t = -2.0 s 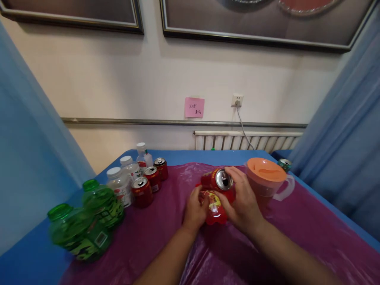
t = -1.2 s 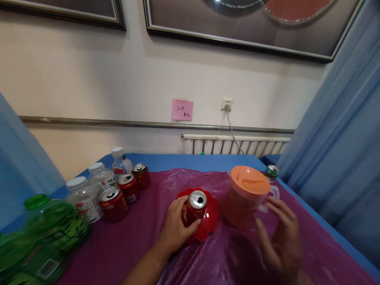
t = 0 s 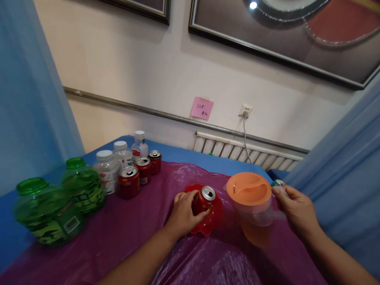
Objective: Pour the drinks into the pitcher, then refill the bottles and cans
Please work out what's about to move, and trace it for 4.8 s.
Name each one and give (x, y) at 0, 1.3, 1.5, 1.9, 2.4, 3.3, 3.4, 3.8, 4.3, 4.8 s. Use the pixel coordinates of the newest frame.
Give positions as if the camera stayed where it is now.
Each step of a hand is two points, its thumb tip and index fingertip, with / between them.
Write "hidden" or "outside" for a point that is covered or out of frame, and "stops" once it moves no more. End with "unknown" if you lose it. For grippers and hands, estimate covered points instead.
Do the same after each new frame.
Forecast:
left hand: (204, 213)/(201, 195) (206, 222)/(203, 198) stops
right hand: (271, 188)/(278, 200) (256, 190)/(266, 200) (255, 190)/(265, 200) (255, 189)/(264, 199) (255, 189)/(267, 200) (256, 189)/(269, 201) stops

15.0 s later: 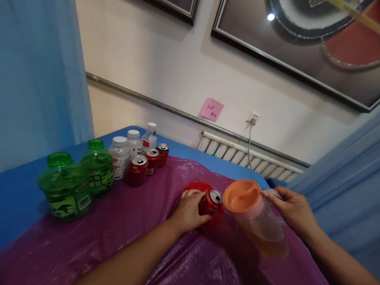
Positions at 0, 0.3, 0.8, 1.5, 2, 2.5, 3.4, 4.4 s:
red drink can: (211, 203) (210, 203) (210, 202) (210, 202) (209, 202) (209, 196) (212, 193) (295, 224)
clear pitcher with orange lid: (255, 216) (255, 217) (254, 217) (251, 216) (247, 214) (248, 198) (251, 195) (251, 195)
left hand: (210, 221)/(208, 195) (210, 221)/(208, 196) (210, 221)/(208, 196) (209, 221)/(208, 196) (209, 220)/(208, 195) (208, 208)/(204, 188) (210, 203)/(204, 184) (212, 205)/(214, 192)
right hand: (262, 192)/(273, 206) (262, 192)/(272, 205) (261, 192)/(273, 205) (258, 192)/(269, 205) (258, 193)/(265, 204) (273, 181)/(275, 196) (285, 205)/(291, 200) (285, 220)/(297, 220)

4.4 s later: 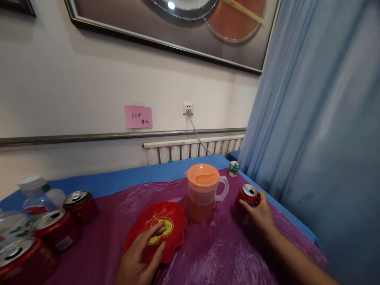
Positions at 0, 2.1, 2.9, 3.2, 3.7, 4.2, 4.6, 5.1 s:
red drink can: (247, 199) (243, 180) stops
red drink can: (23, 263) outside (125, 233) (174, 240) (165, 236) (149, 227) (149, 231) (152, 232)
left hand: (161, 244)/(161, 226) (157, 237)/(158, 228) (151, 242)/(153, 233) (158, 257)/(157, 228) (165, 254)/(157, 227) (158, 238)/(142, 220) (157, 237)/(145, 220) (159, 240)/(150, 223)
right hand: (241, 199)/(250, 190) outside (119, 266)/(123, 240) (178, 263)/(182, 242) (196, 240)/(190, 231) (203, 242)/(198, 247) (199, 249)/(194, 257) (219, 233)/(216, 227)

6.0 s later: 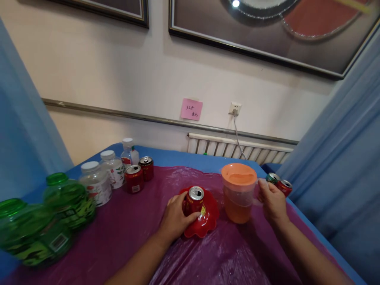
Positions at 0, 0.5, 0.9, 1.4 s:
red drink can: (194, 201) (197, 204) (199, 207) (199, 208)
clear pitcher with orange lid: (239, 193) (243, 206) (240, 207) (239, 209)
left hand: (196, 213)/(191, 193) (199, 218)/(193, 196) (201, 224)/(195, 199) (202, 226)/(196, 200)
right hand: (259, 180)/(263, 194) (255, 182)/(266, 193) (248, 183)/(262, 195) (245, 184)/(261, 197)

